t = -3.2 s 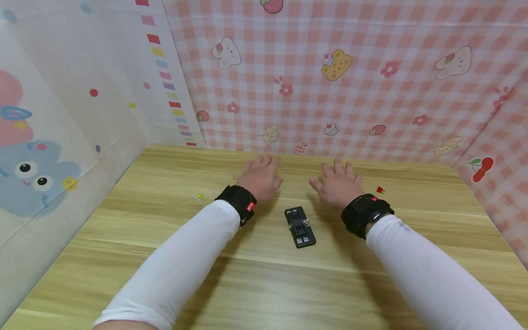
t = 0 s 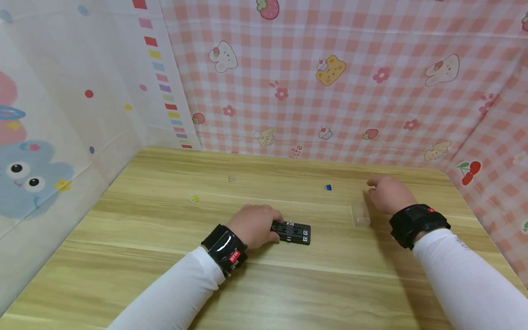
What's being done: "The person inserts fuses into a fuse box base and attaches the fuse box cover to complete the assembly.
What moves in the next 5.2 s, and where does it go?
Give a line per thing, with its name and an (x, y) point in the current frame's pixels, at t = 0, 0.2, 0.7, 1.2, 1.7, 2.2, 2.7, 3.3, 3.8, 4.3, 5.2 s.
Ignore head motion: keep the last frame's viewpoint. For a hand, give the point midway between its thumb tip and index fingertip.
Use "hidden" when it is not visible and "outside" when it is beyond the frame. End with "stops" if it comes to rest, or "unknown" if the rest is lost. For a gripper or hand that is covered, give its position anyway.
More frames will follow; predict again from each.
red blade fuse: (373, 192) (373, 192) (373, 193) (370, 192) hidden hidden hidden hidden (368, 182) (347, 179) (308, 194)
right hand: (361, 186) (366, 187) (368, 188) (363, 189) (364, 188) (366, 192) (368, 193) (367, 191) (363, 182) (342, 180) (305, 195)

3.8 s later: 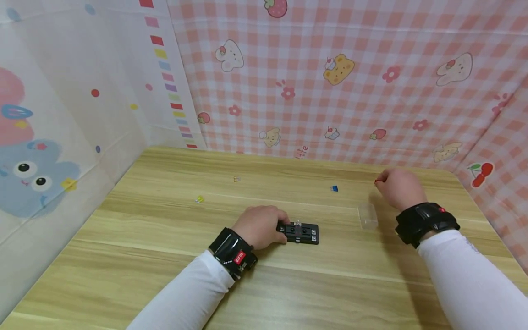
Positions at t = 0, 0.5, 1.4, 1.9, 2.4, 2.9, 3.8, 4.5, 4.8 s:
red blade fuse: (376, 183) (355, 180) (315, 196) (304, 205) (296, 213) (293, 221) hidden hidden (290, 223)
right hand: (370, 183) (350, 181) (311, 197) (300, 205) (293, 212) (291, 220) unknown

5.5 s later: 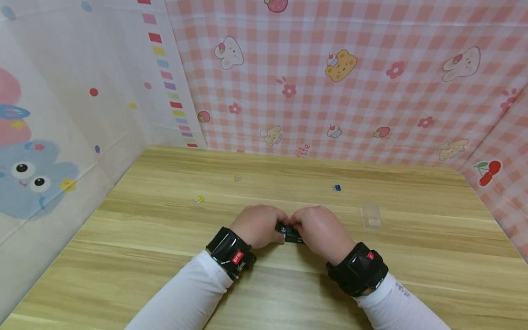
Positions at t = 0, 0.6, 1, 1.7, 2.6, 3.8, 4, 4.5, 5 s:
right hand: (289, 221) (290, 223) (291, 224) (291, 224) (292, 225) (292, 222) (295, 217) (308, 204) (322, 191)

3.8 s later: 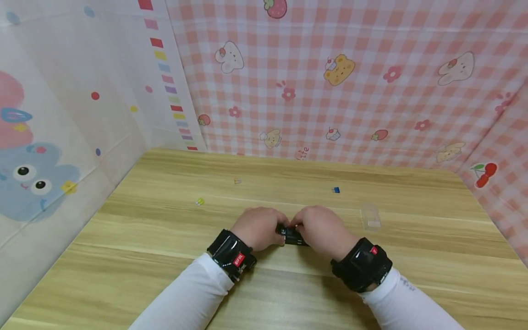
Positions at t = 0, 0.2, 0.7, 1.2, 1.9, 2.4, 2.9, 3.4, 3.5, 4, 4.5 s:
right hand: (292, 224) (295, 218) (308, 206) (321, 193) (330, 185) (333, 184) stops

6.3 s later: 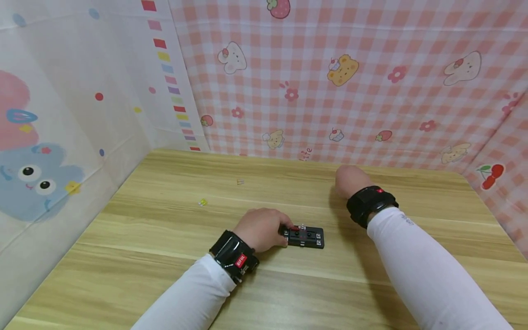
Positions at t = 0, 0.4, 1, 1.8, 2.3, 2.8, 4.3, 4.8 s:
blue blade fuse: hidden hidden (333, 186) (331, 193) (329, 198) (327, 204) (317, 221) (314, 225)
right hand: (337, 182) (338, 183) (335, 188) (329, 193) (327, 197) (323, 202) (313, 220) (311, 224)

